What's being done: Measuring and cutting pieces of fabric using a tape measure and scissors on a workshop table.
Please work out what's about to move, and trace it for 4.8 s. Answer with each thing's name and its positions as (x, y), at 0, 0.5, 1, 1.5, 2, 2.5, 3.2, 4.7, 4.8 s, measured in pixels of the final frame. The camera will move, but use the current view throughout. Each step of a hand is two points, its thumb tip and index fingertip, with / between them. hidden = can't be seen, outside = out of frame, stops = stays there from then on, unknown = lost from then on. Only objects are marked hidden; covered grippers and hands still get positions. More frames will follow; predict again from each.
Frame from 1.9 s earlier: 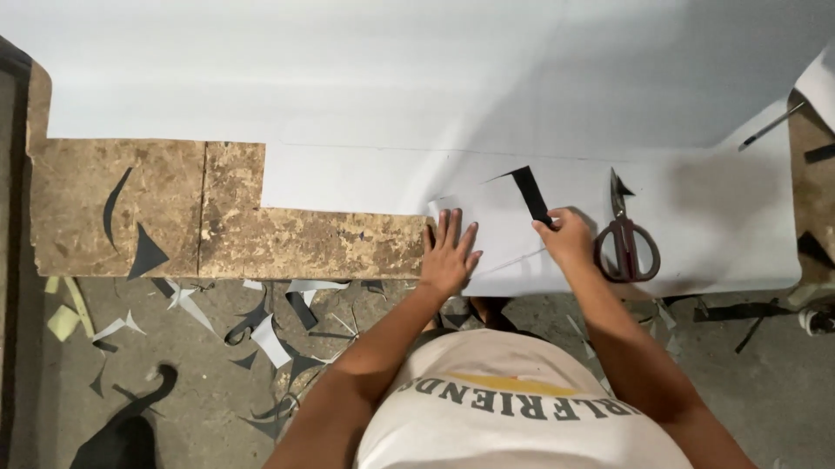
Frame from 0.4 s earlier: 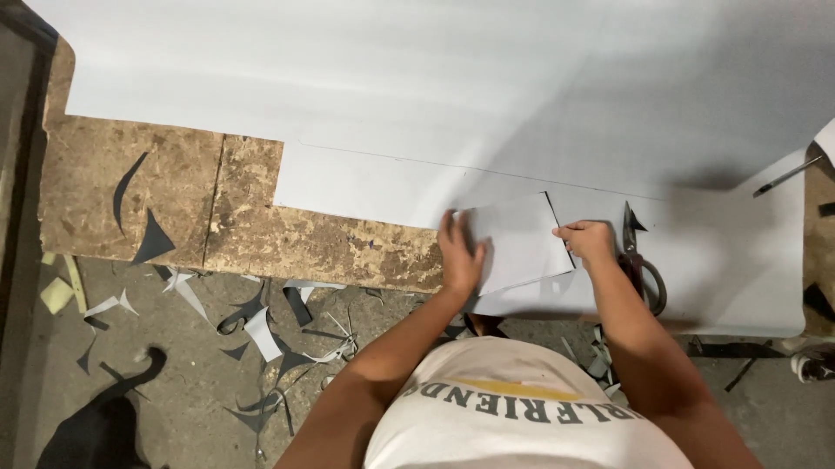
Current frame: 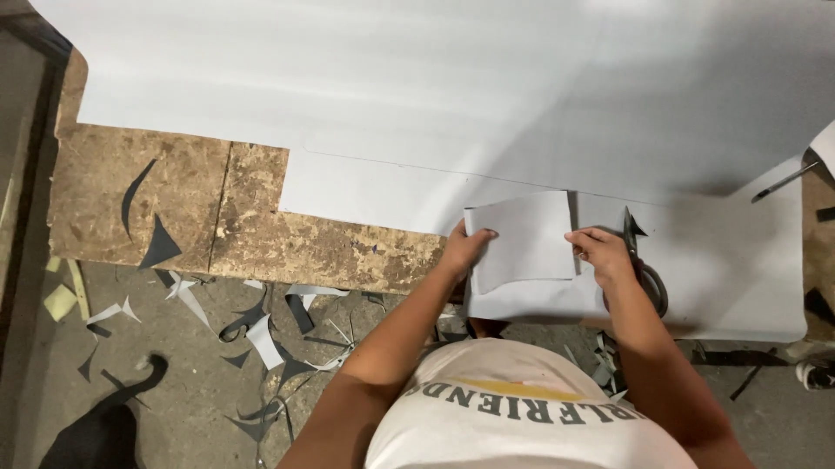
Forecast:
scissors with maroon handles: (637, 264) (637, 264) (637, 264) (637, 264) (632, 260) (523, 268) (437, 308) (471, 327) (480, 312)
white and black fabric piece: (521, 241) (494, 263) (436, 294) (390, 302) (370, 316) (345, 327) (312, 339) (311, 372) (338, 361)
left hand: (499, 235)/(485, 222) (482, 231)/(461, 223) (446, 247)/(432, 233) (423, 258)/(397, 241) (409, 261)/(387, 249) (410, 266)/(376, 245) (390, 268)/(356, 254) (381, 305)/(365, 259) (392, 306)/(377, 259)
right hand: (566, 237)/(570, 233) (532, 256)/(536, 250) (481, 282)/(487, 278) (557, 264)/(572, 252) (624, 281)/(658, 273) (504, 287)/(512, 261) (422, 321)/(428, 286) (455, 338)/(459, 313) (463, 326)/(465, 302)

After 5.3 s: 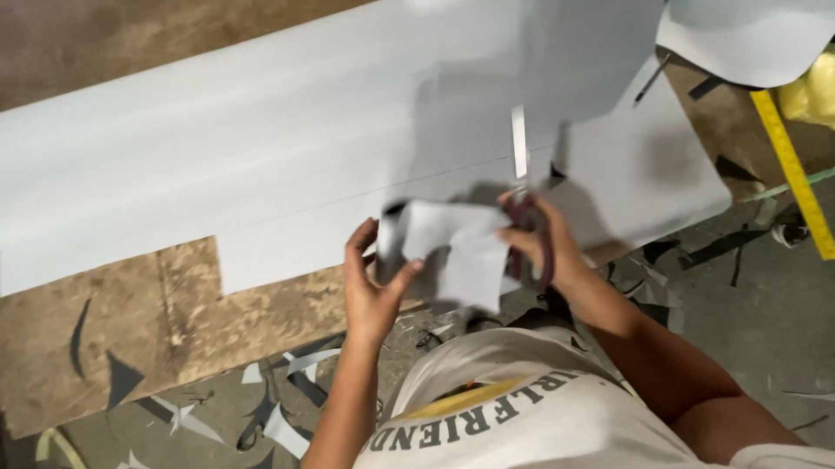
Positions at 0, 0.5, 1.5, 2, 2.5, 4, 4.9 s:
scissors with maroon handles: (524, 212) (792, 106) (685, 315) (670, 297) (664, 278) (663, 215) (655, 198)
white and black fabric piece: (450, 251) (753, 34) (753, 51) stops
left hand: (424, 265)/(373, 223) (582, 291)/(569, 286) (624, 268)/(603, 281) (628, 267)/(614, 281) (623, 269)/(604, 286) (584, 223)/(576, 222) (607, 213)/(587, 203)
right hand: (494, 236)/(500, 200) (771, 90)/(781, 86) (661, 318)/(650, 325) (641, 293)/(636, 307) (635, 266)/(629, 283) (634, 208)/(612, 231) (631, 202)/(630, 221)

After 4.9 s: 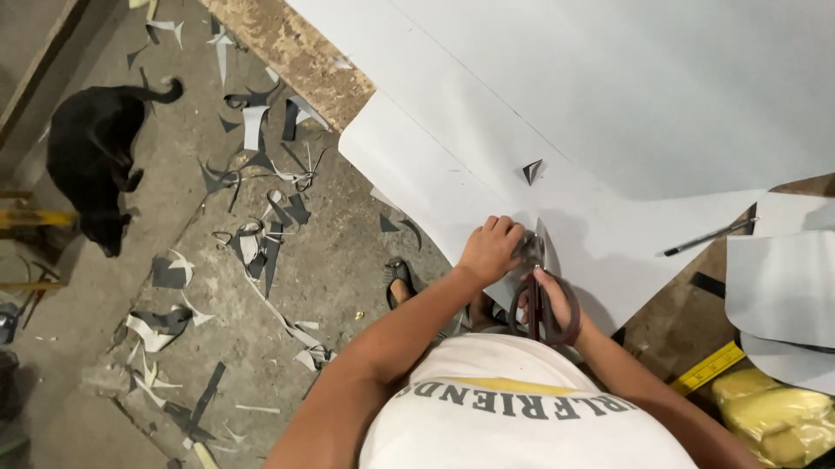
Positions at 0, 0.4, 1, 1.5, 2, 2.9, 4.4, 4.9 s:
scissors with maroon handles: (540, 284) (538, 285) (539, 278) (510, 253) (477, 226) (418, 164) hidden hidden
white and black fabric strip: hidden hidden hidden (406, 191) (404, 189) (376, 197) (542, 214) (447, 142)
left hand: (518, 258)/(517, 233) (515, 248)/(516, 243) (491, 255)/(490, 261) (485, 258)/(483, 260) (470, 265)/(469, 262) (425, 281)/(427, 277) (549, 167)/(571, 141) (352, 90)/(353, 86)
right hand: (533, 269)/(520, 282) (519, 281)/(522, 284) (518, 277)/(528, 283) (488, 250)/(503, 258) (449, 219)/(473, 233) (384, 156)/(414, 172) (527, 156)/(544, 165) (549, 91)/(567, 96)

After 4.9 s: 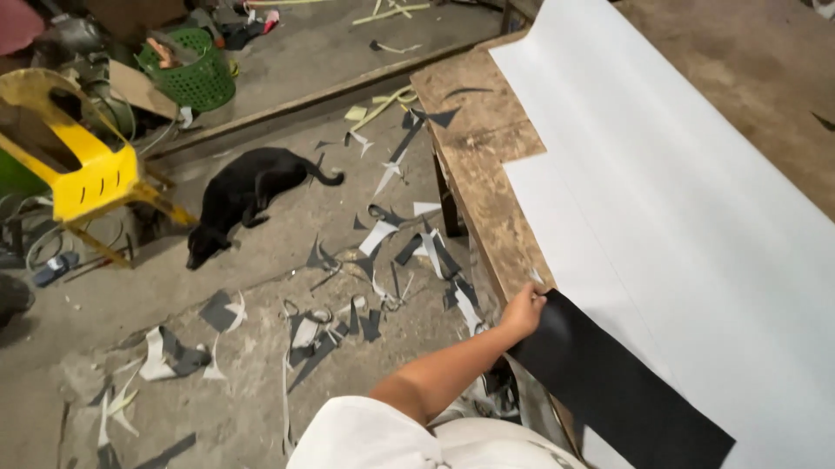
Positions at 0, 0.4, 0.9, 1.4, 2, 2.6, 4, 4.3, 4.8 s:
scissors with maroon handles: hidden hidden outside outside (518, 389) (300, 417) outside outside outside
white and black fabric strip: (620, 388) (626, 370) (610, 398) (560, 441) (412, 433) (210, 455) outside outside (730, 462)
left hand: (546, 295)/(543, 290) (623, 320)/(625, 316) (588, 365)/(581, 347) (521, 419)/(533, 395) (340, 447)/(340, 424) (148, 454)/(152, 432) (556, 439)/(549, 413) (637, 445)/(628, 412) (710, 416)/(709, 388)

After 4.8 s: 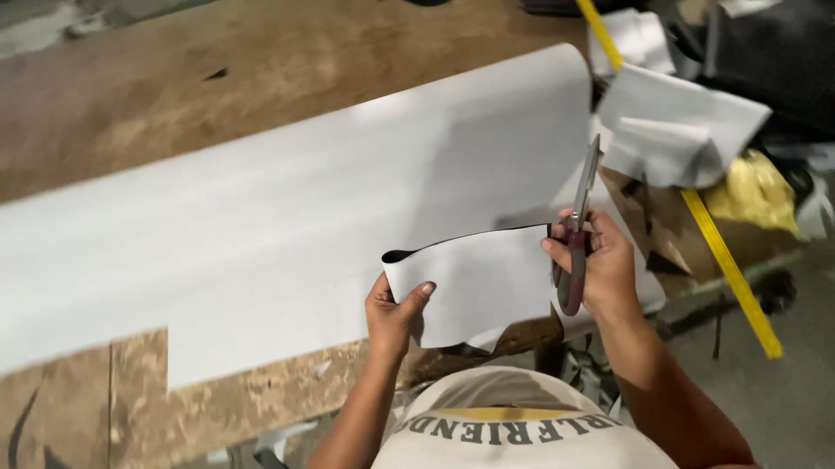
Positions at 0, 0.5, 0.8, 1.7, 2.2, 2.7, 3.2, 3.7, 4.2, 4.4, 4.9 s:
scissors with maroon handles: (578, 234) (593, 267) (583, 268) (597, 258) (587, 234) (515, 280) (504, 281) (513, 291) (516, 281) (524, 291) (535, 263)
white and black fabric strip: (472, 281) (476, 279) (470, 267) (515, 276) (510, 277) (456, 272) (452, 278) (440, 293) (446, 297) (444, 306) (456, 308)
left hand: (439, 284)/(417, 274) (441, 275)/(440, 257) (436, 258)/(435, 248) (510, 263)/(506, 257) (510, 264)/(482, 256) (449, 257)/(420, 253) (438, 267)/(409, 262) (431, 275)/(405, 256) (445, 280)/(419, 255) (442, 290)/(420, 264) (458, 291)/(439, 265)
right hand: (538, 244)/(561, 217) (564, 268)/(589, 245) (558, 259)/(577, 238) (576, 253)/(590, 229) (554, 241)/(572, 217) (497, 284)/(491, 271) (483, 295)/(485, 294) (503, 310)/(499, 304) (500, 304)/(497, 290) (509, 306)/(506, 296) (522, 274)/(527, 271)

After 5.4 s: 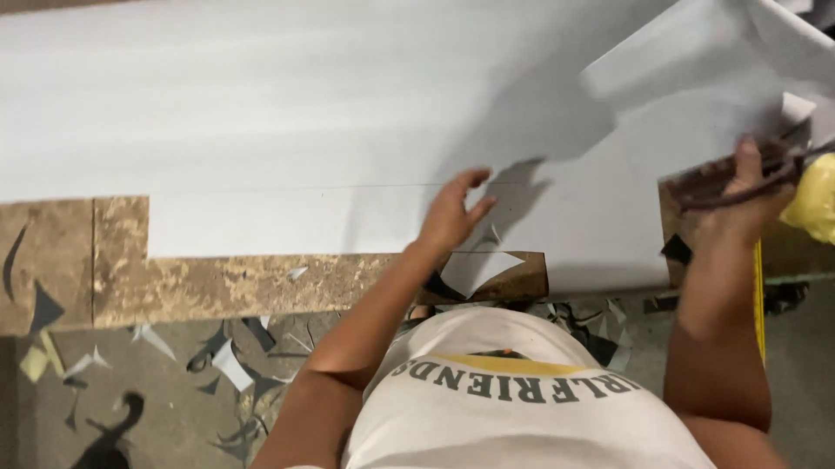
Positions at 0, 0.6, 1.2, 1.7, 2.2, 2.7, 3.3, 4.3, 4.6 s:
scissors with maroon handles: (744, 176) (527, 308) (531, 282) (528, 277) (517, 246) (520, 228) (536, 222) (529, 198) (498, 204)
white and black fabric strip: (685, 85) (681, 118) stops
left hand: (495, 205)/(488, 174) (479, 299)/(501, 286) (513, 254)/(512, 246) (511, 252)/(510, 250) (510, 257)/(506, 256) (508, 256)/(500, 258) (510, 218)/(496, 203) (505, 242)/(507, 217) (502, 246)/(503, 236)
right hand: (730, 145)/(740, 149) (513, 295)/(508, 310) (514, 277)/(515, 290) (512, 264)/(517, 280) (505, 230)/(508, 242) (504, 211)/(508, 234) (522, 225)/(533, 246) (510, 218)/(521, 215) (479, 220)/(496, 213)

